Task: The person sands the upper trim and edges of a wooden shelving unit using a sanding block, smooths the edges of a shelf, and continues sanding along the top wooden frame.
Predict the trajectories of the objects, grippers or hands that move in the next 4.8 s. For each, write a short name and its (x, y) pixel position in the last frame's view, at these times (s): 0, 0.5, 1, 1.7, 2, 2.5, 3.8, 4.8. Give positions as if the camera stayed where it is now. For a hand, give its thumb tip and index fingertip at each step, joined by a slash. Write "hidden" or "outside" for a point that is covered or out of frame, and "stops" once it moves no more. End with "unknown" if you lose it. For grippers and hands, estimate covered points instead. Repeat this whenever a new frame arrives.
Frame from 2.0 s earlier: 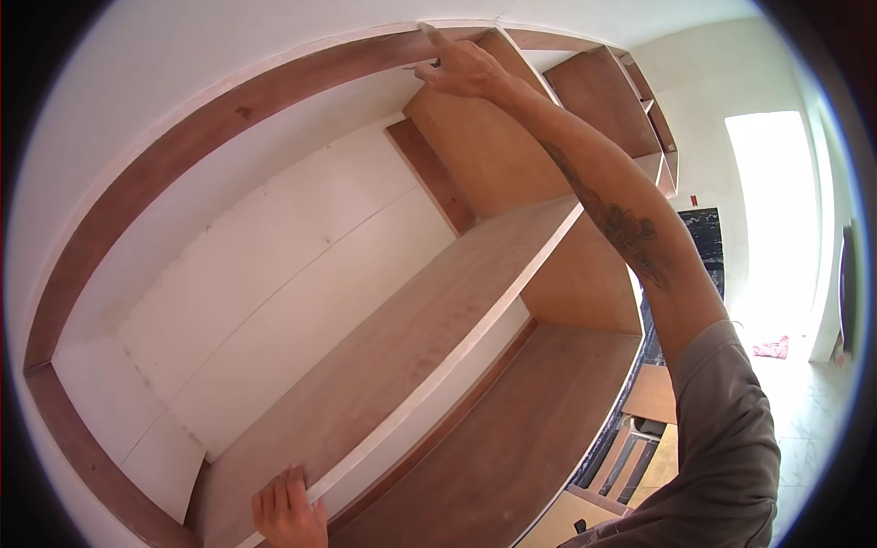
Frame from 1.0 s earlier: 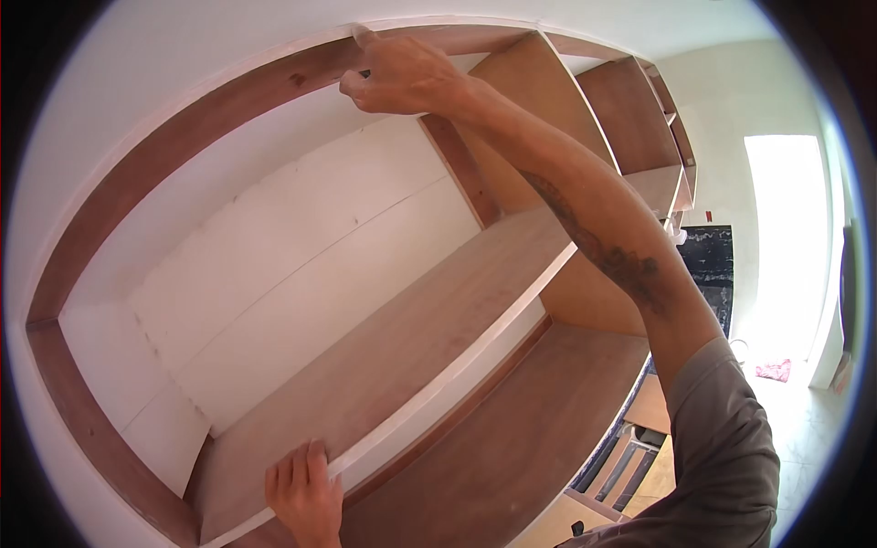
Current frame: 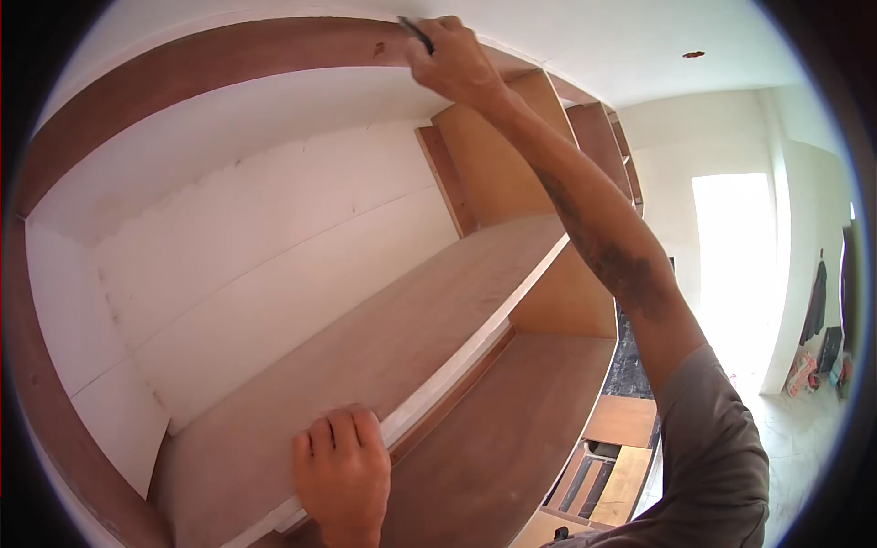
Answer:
dark flat sanding block: (417, 34) (436, 26) hidden hidden hidden hidden hidden hidden
right hand: (416, 39)/(418, 23) (434, 34)/(437, 22) (428, 27)/(431, 18) (438, 26)/(437, 19) (417, 22)/(414, 16) (427, 23)/(424, 19) (426, 23)/(420, 16) (437, 24)/(436, 22)

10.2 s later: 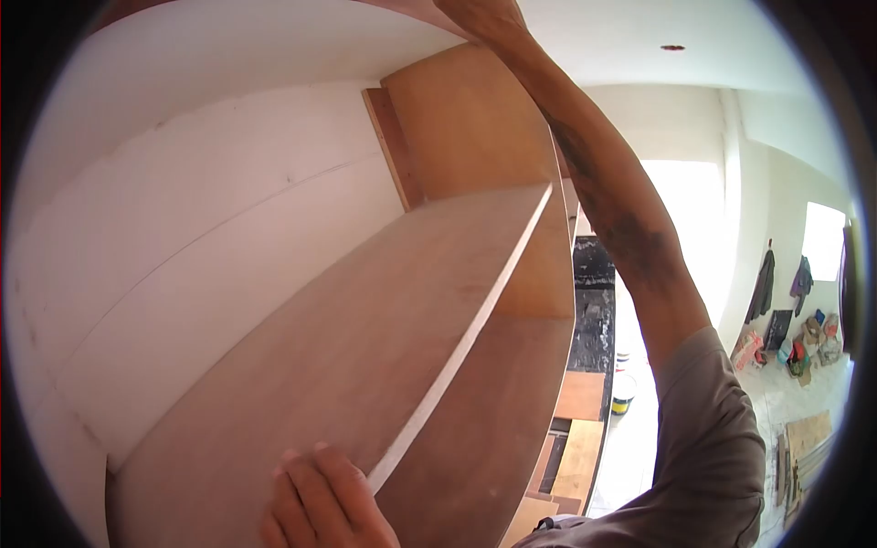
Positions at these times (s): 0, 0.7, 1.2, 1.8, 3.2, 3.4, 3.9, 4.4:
left hand: (334, 462)/(328, 459) (310, 469)/(310, 466) (330, 467)/(326, 468) (333, 467)/(326, 469) (312, 470)/(313, 465) (312, 465)/(311, 464) (329, 474)/(326, 473) (323, 472)/(322, 467)

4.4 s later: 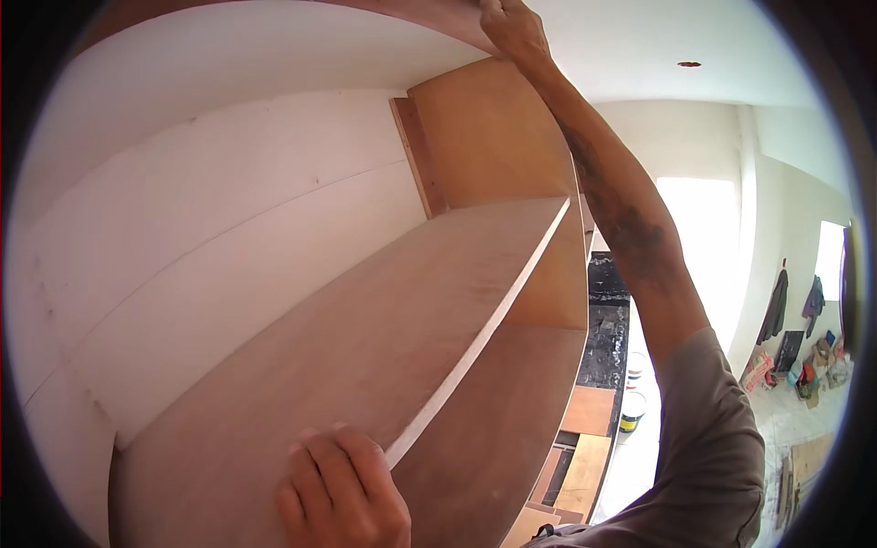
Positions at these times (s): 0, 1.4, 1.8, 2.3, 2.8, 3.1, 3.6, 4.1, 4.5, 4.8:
dark flat sanding block: hidden hidden hidden hidden hidden (460, 18) (480, 7) (499, 21) (474, 11) (482, 10)
left hand: (343, 445)/(343, 441) (349, 440)/(348, 447) (348, 438)/(350, 439) (353, 440)/(349, 442) (351, 443)/(347, 444) (349, 438)/(352, 435) (360, 447)/(358, 436) stops
right hand: (476, 0)/outside outside outside outside/(474, 5) outside/(482, 3) (468, 26)/(467, 10) (453, 20)/(479, 4) (473, 39)/(502, 15) (464, 28)/outside (474, 27)/(476, 2)

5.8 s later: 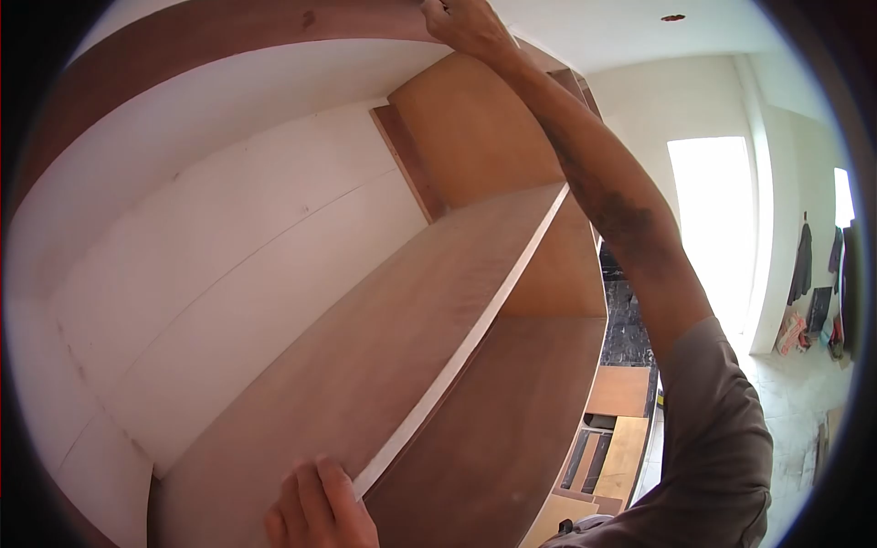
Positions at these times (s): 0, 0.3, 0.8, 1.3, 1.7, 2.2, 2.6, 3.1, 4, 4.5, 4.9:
dark flat sanding block: (441, 5) hidden hidden hidden hidden hidden hidden hidden (624, 179) (644, 281) (648, 352)
left hand: (327, 474)/(327, 464) (323, 477)/(323, 467) (316, 480)/(316, 469) (319, 472)/(319, 466) (324, 469)/(326, 464) (327, 469)/(325, 465) (330, 469)/(330, 465) (326, 470)/(326, 466) (344, 478)/(328, 457) (344, 483)/(327, 462) (343, 485)/(330, 462)
right hand: outside/(420, 4) outside outside/(421, 2) outside outside outside outside outside (631, 180)/(617, 185) (664, 491)/(658, 497) (652, 486)/(645, 491)

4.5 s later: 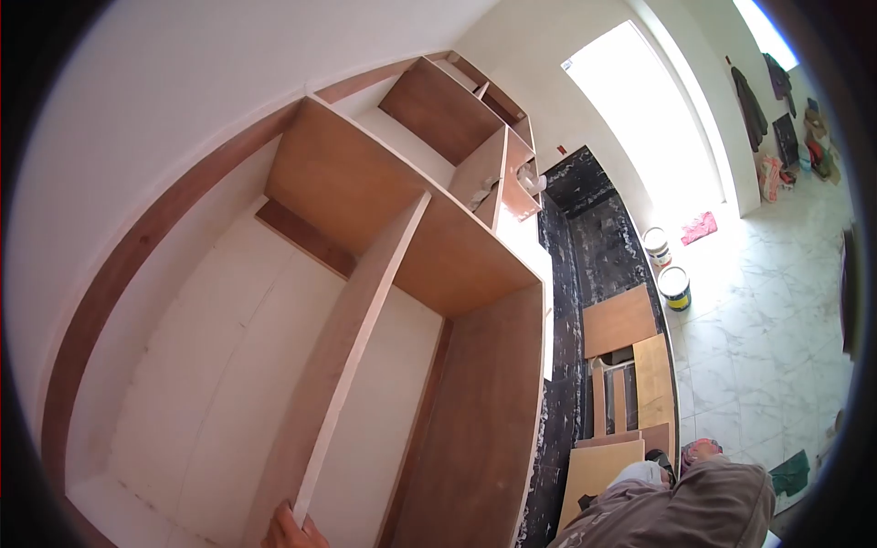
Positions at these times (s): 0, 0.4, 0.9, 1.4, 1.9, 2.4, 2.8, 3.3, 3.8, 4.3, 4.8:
dark flat sanding block: (511, 263) (558, 321) (598, 376) (475, 396) (388, 478) (336, 458) (333, 453) stops
left hand: (304, 515)/(285, 505) (302, 517)/(286, 504) (305, 522)/(289, 508) (303, 520)/(284, 508) (305, 524)/(279, 500) (308, 525)/(270, 507) (108, 326)/(88, 291) (89, 383)/(62, 342) (107, 436)/(85, 440) (347, 454)/(309, 434) (203, 253)/(182, 226)
right hand: (689, 411)/(686, 419) (674, 411)/(670, 418) (614, 355)/(596, 358) (478, 380)/(462, 389) (416, 451)/(390, 464) (351, 433)/(336, 429) (349, 430)/(331, 425) (351, 429)/(335, 426) (346, 428)/(341, 422) (357, 434)/(340, 435) (356, 434)/(337, 437)

